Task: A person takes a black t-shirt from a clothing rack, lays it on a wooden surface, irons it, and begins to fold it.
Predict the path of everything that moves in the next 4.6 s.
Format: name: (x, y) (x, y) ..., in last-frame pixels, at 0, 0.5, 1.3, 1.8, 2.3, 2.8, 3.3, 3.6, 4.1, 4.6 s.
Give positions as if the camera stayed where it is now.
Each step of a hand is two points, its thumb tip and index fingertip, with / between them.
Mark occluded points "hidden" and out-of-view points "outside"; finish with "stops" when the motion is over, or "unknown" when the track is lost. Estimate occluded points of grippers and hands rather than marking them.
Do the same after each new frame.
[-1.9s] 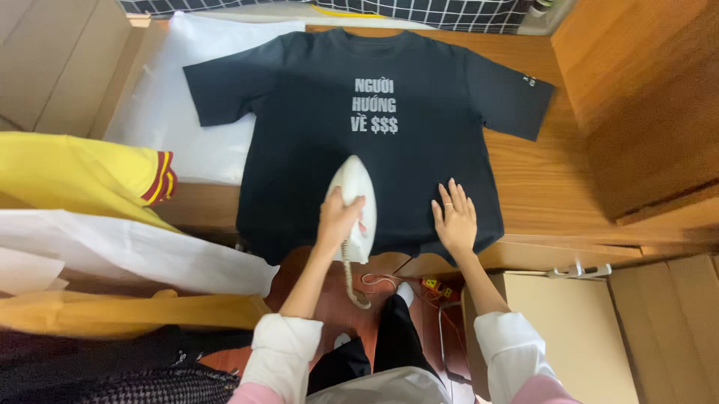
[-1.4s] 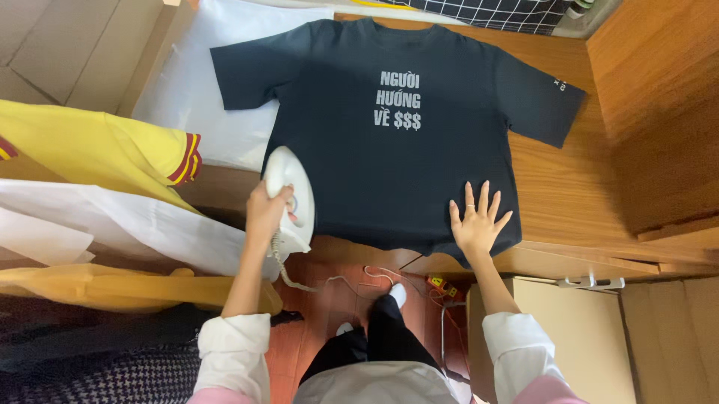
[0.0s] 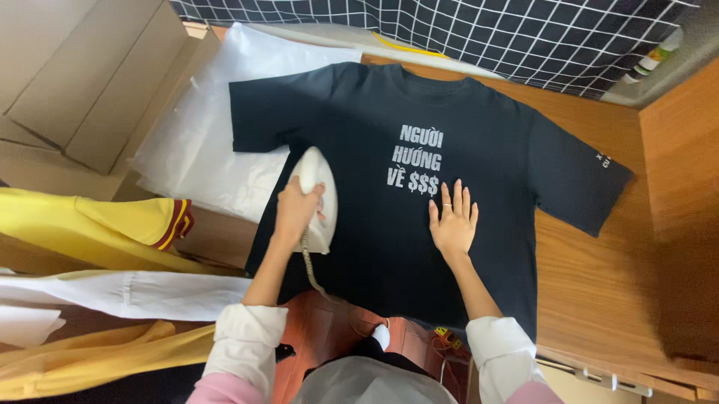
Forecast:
white clothes iron: (313, 200) (306, 192) (351, 153) (305, 146) (363, 138) (363, 105) (337, 107) (319, 109) (288, 112) (259, 119)
left hand: (326, 187)/(313, 189) (341, 176)/(312, 170) (364, 140)/(355, 147) (321, 129)/(312, 138) (381, 122)/(371, 130) (380, 85)/(368, 94) (355, 87)/(337, 89) (334, 89)/(320, 95) (302, 95)/(295, 98) (264, 99)/(254, 101)
right hand: (431, 203)/(443, 185) (428, 196)/(441, 176) (414, 162)/(418, 144) (414, 162)/(419, 145) (395, 137)/(395, 121) (393, 134)/(397, 118) (393, 133)/(396, 116) (394, 132)/(396, 115) (337, 139)/(337, 124) (332, 135)/(332, 118)

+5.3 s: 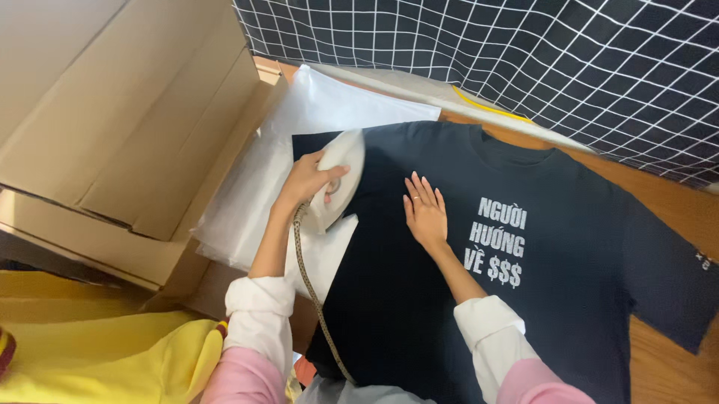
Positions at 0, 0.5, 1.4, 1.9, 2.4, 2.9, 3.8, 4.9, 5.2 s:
white clothes iron: (331, 182) (348, 172) (354, 207) (607, 377) outside outside outside stops
black printed t-shirt: (488, 274) (488, 274) (488, 274) (488, 274) (488, 274) (488, 274) (488, 274) (480, 273) (493, 299)
left hand: (347, 172)/(330, 158) (367, 168)/(356, 164) (375, 199)/(360, 195) (432, 280)/(432, 269) (373, 322)/(367, 315) (361, 328)/(360, 325) (328, 333)/(317, 330) (310, 312)/(300, 317) (311, 309)/(303, 306)
right hand: (405, 199)/(406, 180) (407, 199)/(407, 180) (391, 180)/(367, 184) (631, 343)/(606, 348) outside outside outside outside outside

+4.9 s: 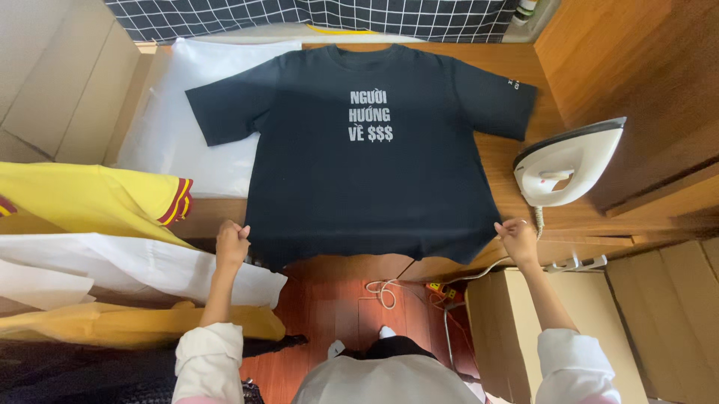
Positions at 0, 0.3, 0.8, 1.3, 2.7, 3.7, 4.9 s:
black printed t-shirt: (370, 149) (371, 147) (372, 139) (371, 129) stops
left hand: (247, 224)/(240, 232) (238, 205)/(232, 207) (236, 148)/(235, 143) (336, 147)/(334, 136) (254, 176)/(249, 186) (251, 196)/(245, 189) (263, 158)/(253, 161)
right hand: (493, 222)/(501, 225) (506, 202)/(512, 204) (504, 144)/(505, 144) (416, 153)/(418, 143) (480, 169)/(494, 178) (482, 173)/(495, 178) (483, 166)/(496, 164)

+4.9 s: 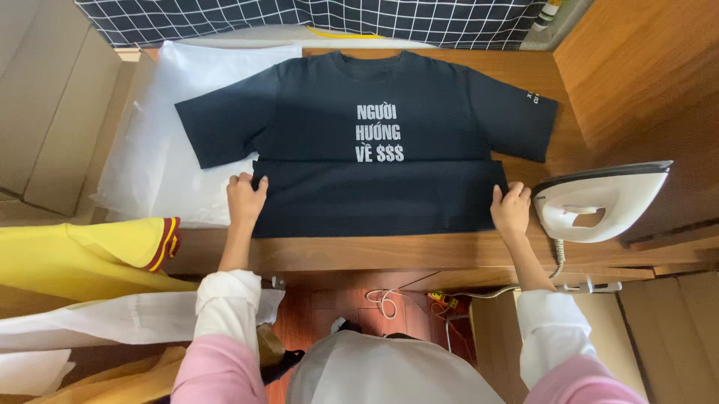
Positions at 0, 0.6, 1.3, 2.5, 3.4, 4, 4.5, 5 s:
white clothes iron: (597, 202) (597, 202) (597, 202) (597, 202) (597, 202) (596, 203) (512, 195) (392, 207)
left hand: (262, 179)/(251, 182) (249, 168)/(250, 175) (269, 155)/(257, 146) (297, 188)/(281, 173) (272, 211)/(267, 208) (306, 207)/(290, 196) (284, 203)/(277, 209) (300, 198)/(297, 186)
right hand: (498, 188)/(512, 187) (500, 182)/(508, 183) (488, 180)/(499, 171) (419, 192)/(428, 172) (563, 214)/(571, 203) (582, 218)/(587, 222) (519, 175)/(524, 175) (379, 185)/(381, 185)

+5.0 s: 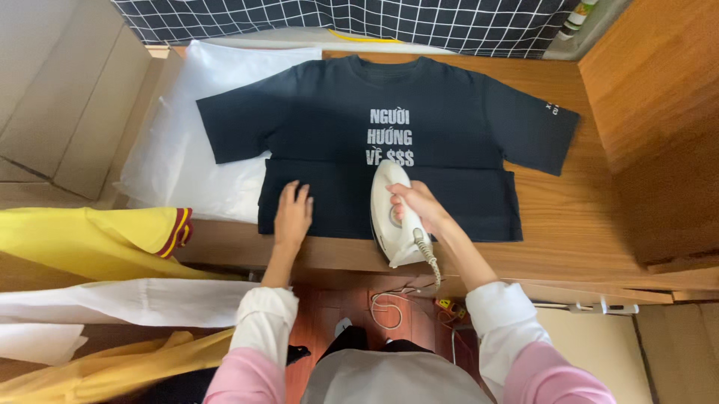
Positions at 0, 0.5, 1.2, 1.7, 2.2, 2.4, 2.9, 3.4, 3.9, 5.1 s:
white clothes iron: (397, 213) (443, 215) (472, 224) (455, 221) (501, 226) (482, 227) (414, 202) (389, 214) (285, 213) (294, 224)
left hand: (308, 198)/(306, 186) (312, 198)/(302, 179) (333, 196)/(313, 177) (362, 201)/(344, 179) (360, 201)/(339, 179) (360, 190)/(343, 175) (431, 187)/(427, 200) (416, 194)/(405, 205) (293, 189)/(290, 204) (307, 202)/(299, 214)
right hand: (385, 190)/(387, 191) (438, 191)/(441, 193) (450, 200)/(458, 199) (448, 199)/(452, 198) (498, 199)/(508, 198) (464, 180)/(483, 192) (434, 167)/(409, 178) (442, 204)/(449, 187) stops

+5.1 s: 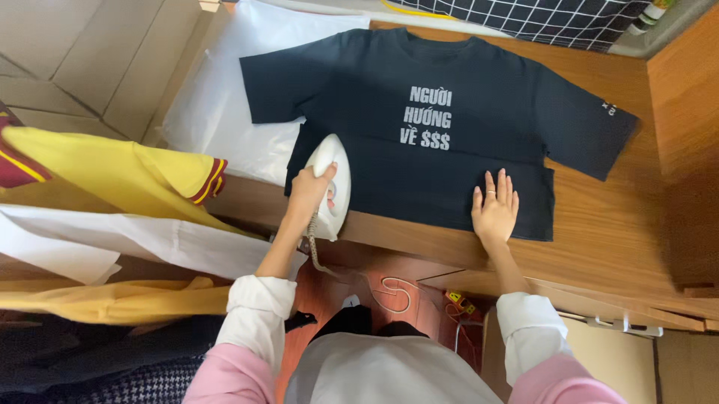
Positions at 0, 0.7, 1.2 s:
white clothes iron: (325, 189) (301, 188) (486, 182)
left hand: (340, 167)/(330, 180) (327, 170)/(320, 182) (479, 181)/(471, 197)
right hand: (478, 190)/(488, 174) (470, 188)/(473, 181) (516, 164)/(492, 165)

